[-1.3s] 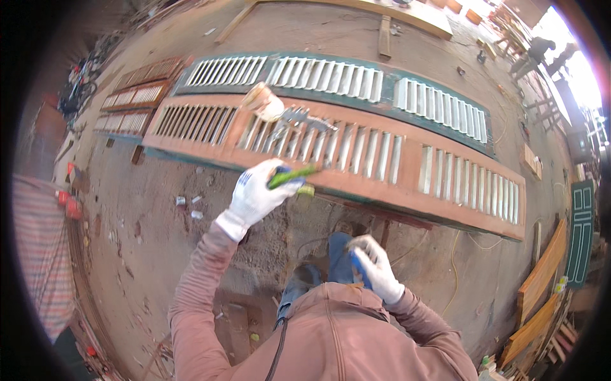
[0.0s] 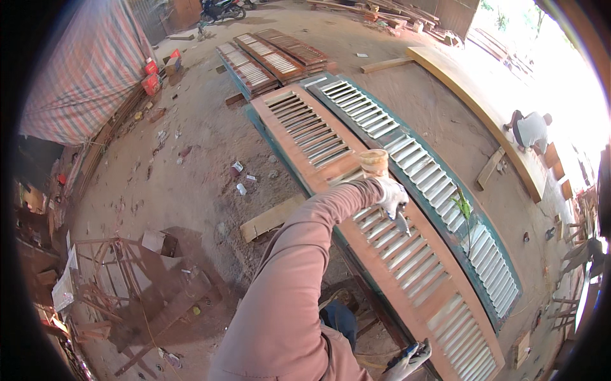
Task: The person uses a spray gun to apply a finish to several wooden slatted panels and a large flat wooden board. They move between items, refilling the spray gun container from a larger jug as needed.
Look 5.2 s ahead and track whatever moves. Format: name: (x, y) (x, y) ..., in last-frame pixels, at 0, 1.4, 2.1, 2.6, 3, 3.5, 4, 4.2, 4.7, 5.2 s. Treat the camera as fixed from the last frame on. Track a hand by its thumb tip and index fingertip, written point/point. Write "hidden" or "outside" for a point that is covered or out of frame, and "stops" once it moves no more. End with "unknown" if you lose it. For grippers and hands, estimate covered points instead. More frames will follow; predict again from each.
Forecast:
spray gun with paint cup: (384, 186) hidden hidden outside outside outside outside outside outside outside
round paint cup lid: (373, 156) outside hidden outside outside outside outside outside (481, 380) outside
yellow air hose: (374, 361) outside outside outside outside outside outside outside outside (429, 365)
left hand: (390, 220)/(397, 208) outside unknown
right hand: (416, 343)/(428, 338) outside outside outside outside outside outside outside outside/(494, 367) (444, 358)/(448, 355)

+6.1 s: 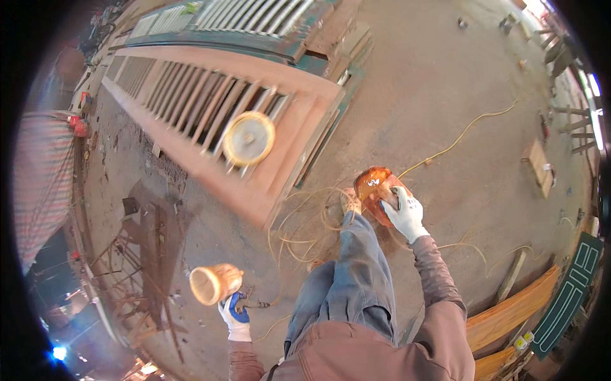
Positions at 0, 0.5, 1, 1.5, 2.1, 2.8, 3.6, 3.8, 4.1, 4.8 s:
spray gun with paint cup: (227, 289) (280, 299) (299, 310) (300, 319) (292, 309) (284, 304) (294, 298) (297, 295) (305, 274) (276, 295)
orange-stained plastic jug: (380, 193) (395, 360) outside outside outside outside outside outside (378, 336) (386, 131)
yellow air hose: (301, 233) (296, 318) (261, 327) (256, 327) (253, 321) (251, 318) (256, 314) (258, 311) (264, 290) (329, 205)
left hand: (236, 296)/(231, 290) (271, 313)/(257, 295) (291, 321)/(275, 304) (297, 327)/(279, 309) (291, 318)/(272, 301) (285, 315)/(266, 296) (293, 309)/(274, 290) (295, 308)/(280, 289) (298, 294)/(287, 272) (293, 298)/(289, 287)
right hand: (385, 203)/(394, 191) (413, 370)/(423, 357) outside outside outside outside outside outside (387, 353)/(387, 324) (387, 140)/(394, 136)

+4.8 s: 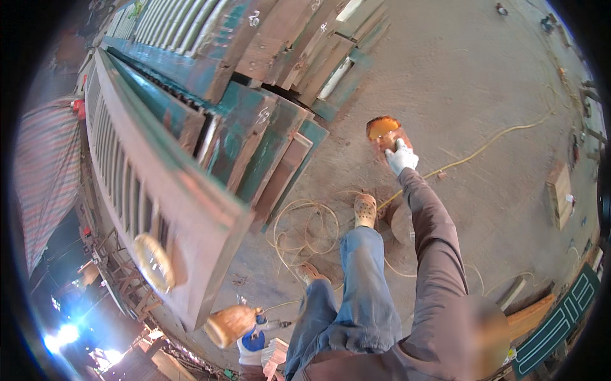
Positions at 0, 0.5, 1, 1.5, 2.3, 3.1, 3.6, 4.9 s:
spray gun with paint cup: (243, 324) (244, 329) (241, 323) (220, 314) (209, 357) outside (216, 372) (227, 368)
round paint cup lid: (154, 262) (154, 262) (154, 262) (146, 260) outside outside outside outside
orange-stained plastic jug: (388, 136) (385, 110) (383, 117) stops
yellow air hose: (305, 231) (306, 228) (280, 283) (269, 328) (248, 374) outside outside outside
left hand: (260, 327)/(256, 317) (266, 333)/(263, 325) (258, 331)/(253, 325) (236, 330)/(219, 313) (221, 364)/(204, 352) outside/(217, 380) (225, 376)/(210, 367) (236, 377)/(222, 363)
right hand: (386, 151)/(396, 145) (383, 122)/(398, 109) (184, 253)/(153, 202) (172, 284)/(123, 230) outside outside outside outside

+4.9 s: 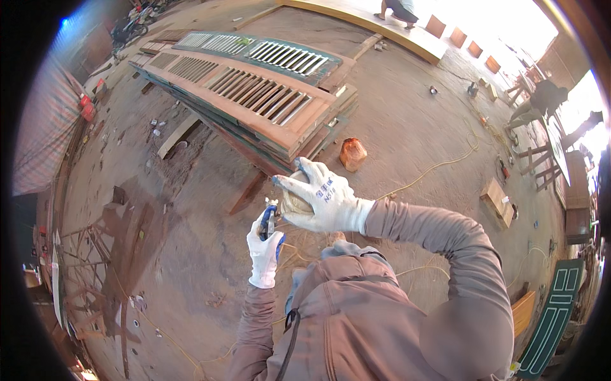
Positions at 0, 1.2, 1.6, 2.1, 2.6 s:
spray gun with paint cup: (279, 211) (248, 211) (208, 231) (167, 203) (132, 170)
round paint cup lid: (299, 193) (233, 198) (194, 222) (145, 192) (112, 150)
yellow air hose: (294, 255) (279, 260) (231, 270) (149, 260) (144, 193)
left hand: (278, 233)/(272, 211) (248, 230)/(240, 211) (211, 246)/(200, 228) (166, 219)/(164, 199) (133, 176)/(132, 168)
right hand: (292, 218)/(281, 188) (242, 205)/(216, 180) (208, 232)/(181, 212) (161, 200)/(145, 197) (113, 160)/(110, 156)

